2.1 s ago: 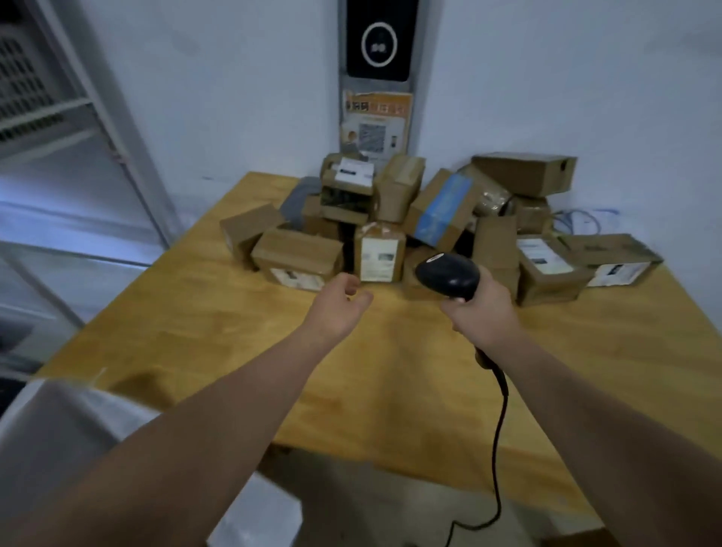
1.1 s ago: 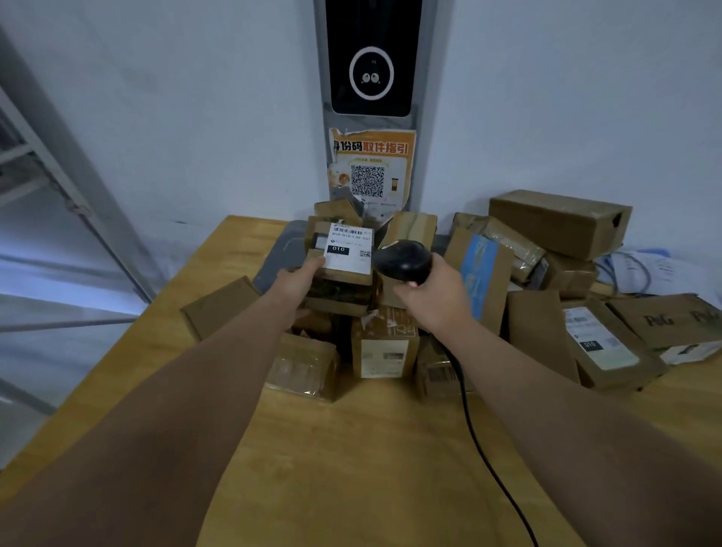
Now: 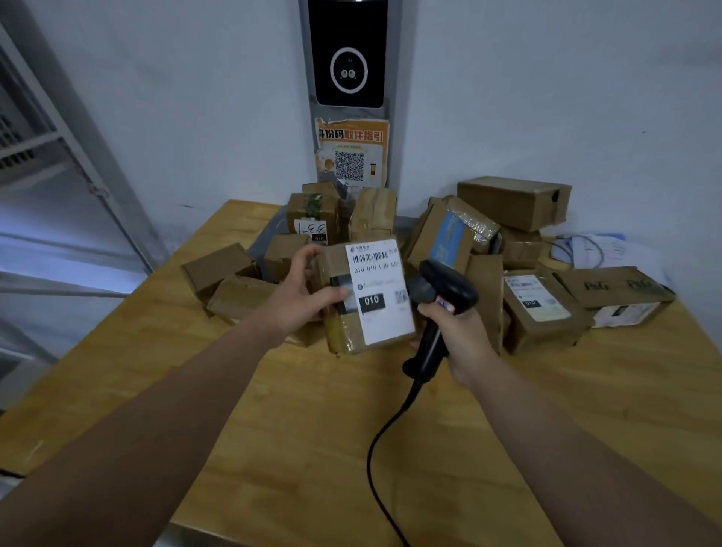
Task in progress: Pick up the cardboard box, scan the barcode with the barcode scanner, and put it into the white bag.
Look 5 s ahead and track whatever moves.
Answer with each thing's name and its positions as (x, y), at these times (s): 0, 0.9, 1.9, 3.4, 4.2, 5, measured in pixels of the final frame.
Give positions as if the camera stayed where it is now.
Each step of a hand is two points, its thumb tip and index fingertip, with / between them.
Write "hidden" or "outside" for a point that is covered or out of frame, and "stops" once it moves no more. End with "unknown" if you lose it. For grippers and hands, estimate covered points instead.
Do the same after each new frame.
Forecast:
black corded barcode scanner: (444, 293) (447, 339) (389, 352) outside outside outside
cardboard box with black tape and 010 label: (365, 295) (368, 341) (318, 376) outside outside hidden
left hand: (348, 292)/(330, 251) (354, 340)/(328, 306) (305, 370)/(270, 330) outside outside outside
right hand: (416, 306)/(420, 296) (432, 356)/(444, 369) (369, 372)/(377, 381) outside outside outside

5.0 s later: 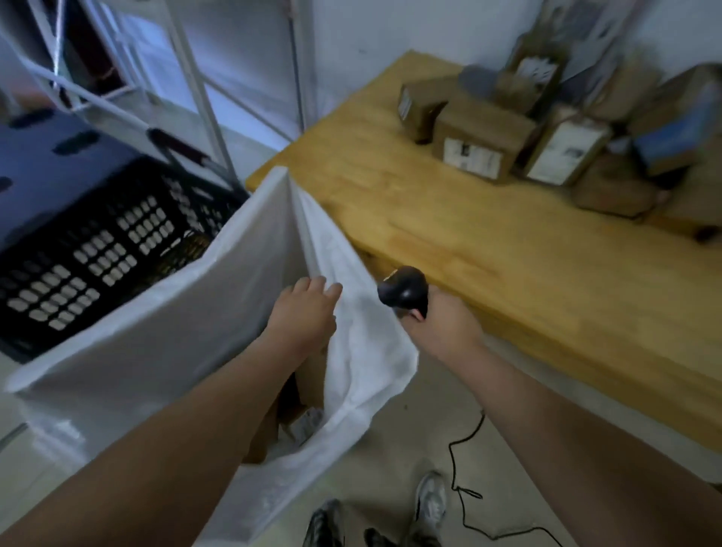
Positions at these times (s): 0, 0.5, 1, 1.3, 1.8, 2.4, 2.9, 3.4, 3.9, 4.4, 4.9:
black corded barcode scanner: (405, 290) outside (650, 140) (581, 113) (637, 115) (664, 117) (664, 114) (664, 133) (672, 138) (661, 146) (588, 187)
cardboard box with 15H label: (481, 139) (481, 139) (481, 139) (476, 135) (512, 142) (575, 123) (590, 124) (589, 136) (600, 132) (602, 134) (555, 161)
left hand: (331, 309)/(335, 281) (552, 202)/(560, 165) (526, 160)/(535, 130) (489, 148)/(527, 106) (538, 113)/(519, 81) (575, 71)/(555, 60) (590, 108)/(583, 61) (579, 119)/(574, 71) (583, 119)/(575, 70) (575, 126)/(561, 77) (514, 161)/(493, 99)
right hand: (408, 312)/(416, 308) (718, 234)/outside (635, 166)/(653, 164) (571, 131)/(580, 130) (602, 128)/(615, 120) (616, 134)/(622, 126) (641, 127)/(650, 129) (648, 144)/(641, 160) (655, 150)/(647, 164) (643, 156)/(639, 166) (567, 202)/(568, 230)

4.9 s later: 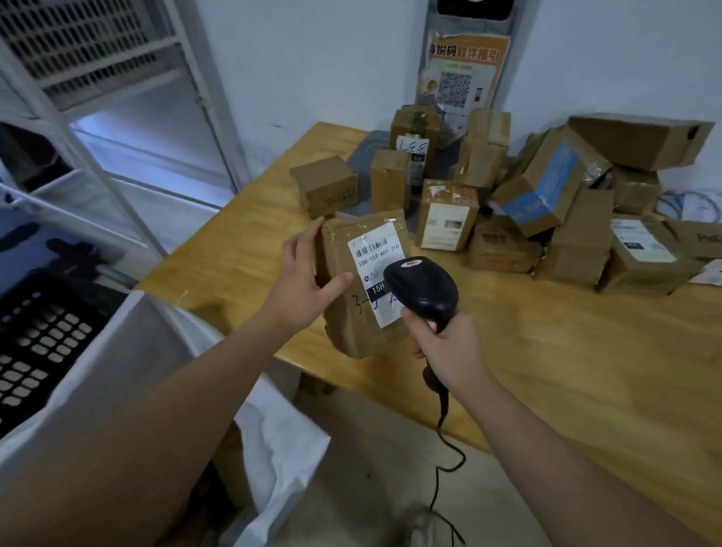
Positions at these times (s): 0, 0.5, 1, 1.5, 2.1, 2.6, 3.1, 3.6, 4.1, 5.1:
black corded barcode scanner: (423, 291) (236, 455) (215, 481) (253, 490) (305, 444) (536, 320) (558, 223) (507, 191) (520, 197) (553, 202)
cardboard box with 15H label: (368, 282) (94, 520) (176, 544) (216, 538) outside hidden hidden hidden hidden hidden
small cardboard box with orange printed tape: (446, 217) (446, 217) (446, 217) (446, 217) (446, 217) (446, 217) (446, 217) (448, 223) (450, 216) (477, 204)
left hand: (348, 272)/(317, 214) (136, 490)/(123, 419) outside/(205, 506) outside/(237, 508) (211, 451)/(220, 421) (407, 309)/(416, 268) (447, 243)/(452, 204) (442, 218)/(452, 174) (450, 206)/(443, 169) (491, 210)/(470, 201)
right hand: (403, 310)/(412, 335) (224, 489)/(231, 488) (209, 510)/(218, 484) (258, 510)/(263, 498) (303, 468)/(306, 475) (522, 354)/(545, 368) (543, 245)/(550, 248) (495, 207)/(502, 211) (501, 210)/(508, 209) (517, 195)/(534, 196)

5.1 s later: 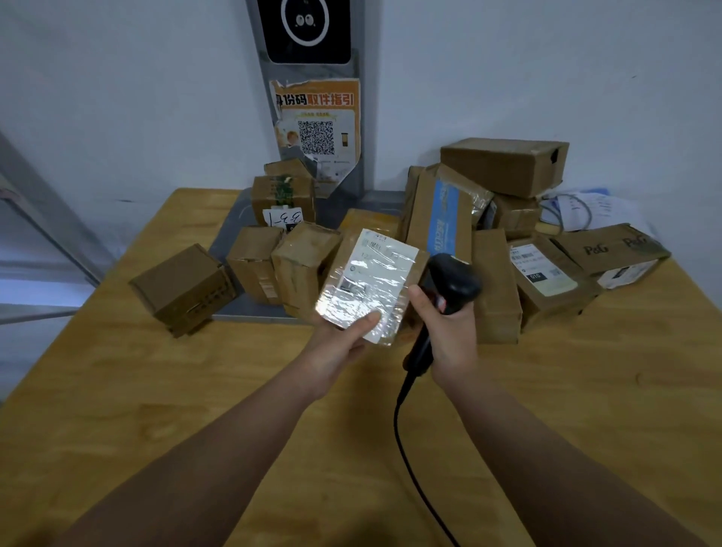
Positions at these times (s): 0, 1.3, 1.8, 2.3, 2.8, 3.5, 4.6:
black corded barcode scanner: (450, 285) (440, 299) (438, 310) (441, 295) (442, 250) (458, 448) outside
small cardboard box with orange printed tape: (370, 285) (373, 286) (371, 286) (374, 285) (379, 284) (370, 432) outside
left hand: (384, 313)/(360, 291) (354, 297)/(343, 277) (356, 295)/(347, 277) (356, 295)/(346, 278) (356, 284)/(353, 288) (351, 446)/(338, 450) outside
right hand: (408, 292)/(428, 274) (418, 321)/(423, 331) (417, 332)/(422, 344) (423, 314)/(425, 327) (426, 274)/(429, 296) (436, 477)/(457, 511) outside

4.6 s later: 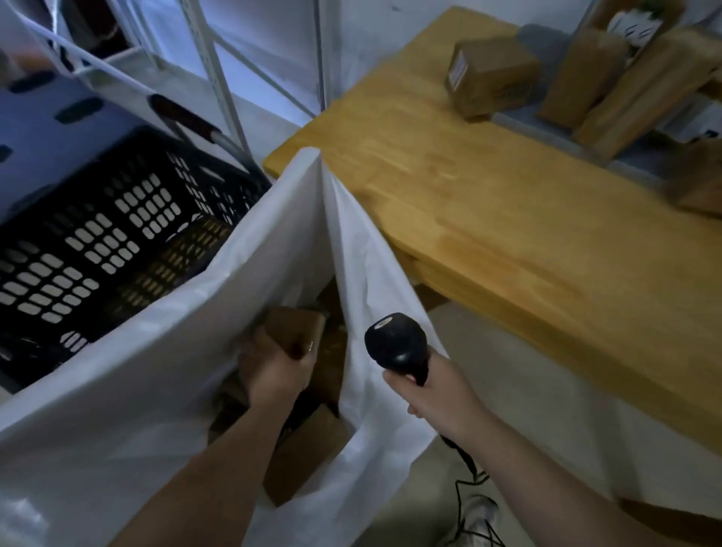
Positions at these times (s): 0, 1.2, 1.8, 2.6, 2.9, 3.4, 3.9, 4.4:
black corded barcode scanner: (398, 346) (481, 296) outside outside outside outside outside outside
long taped cardboard box with 010 label: (645, 92) (645, 92) (645, 92) (642, 96) (678, 102) outside (682, 220) (679, 181)
left hand: (318, 344)/(255, 328) (400, 307)/(394, 286) outside outside/(693, 5) outside/(719, 33) outside outside outside/(689, 135)
right hand: (383, 372)/(398, 374) (467, 317)/(486, 322) outside outside outside outside outside outside

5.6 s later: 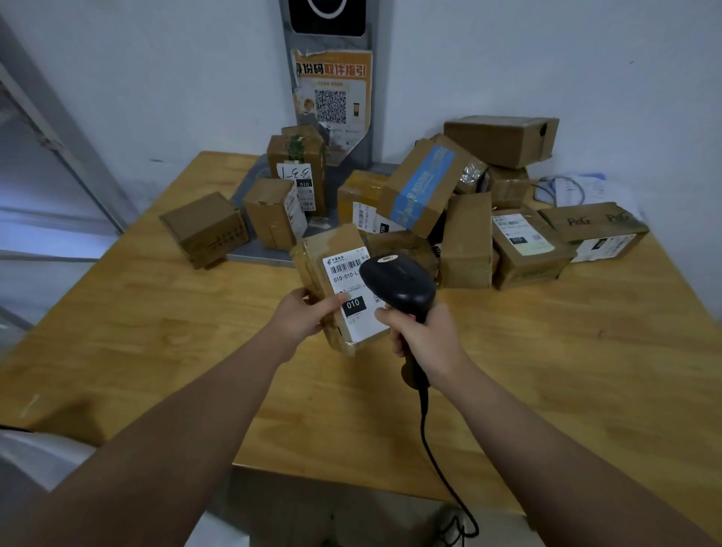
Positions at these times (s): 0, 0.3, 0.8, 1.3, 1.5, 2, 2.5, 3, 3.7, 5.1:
black corded barcode scanner: (400, 285) (399, 294) (400, 296) (385, 304) (356, 320) (211, 439) outside outside (165, 452) (546, 247)
long taped cardboard box with 010 label: (340, 286) (335, 288) (331, 287) (313, 297) (284, 327) (115, 510) outside outside outside hidden
left hand: (347, 293)/(328, 290) (342, 291)/(328, 292) (338, 289)/(325, 288) (321, 301)/(306, 303) (290, 326)/(273, 330) (99, 527)/(120, 511) outside outside (97, 524)/(88, 492) (502, 254)/(465, 223)
right hand: (376, 312)/(389, 324) (378, 309)/(390, 339) (383, 313)/(393, 343) (367, 321)/(380, 349) (342, 343)/(355, 367) (203, 475)/(221, 490) outside outside (161, 486)/(178, 505) (527, 261)/(528, 267)

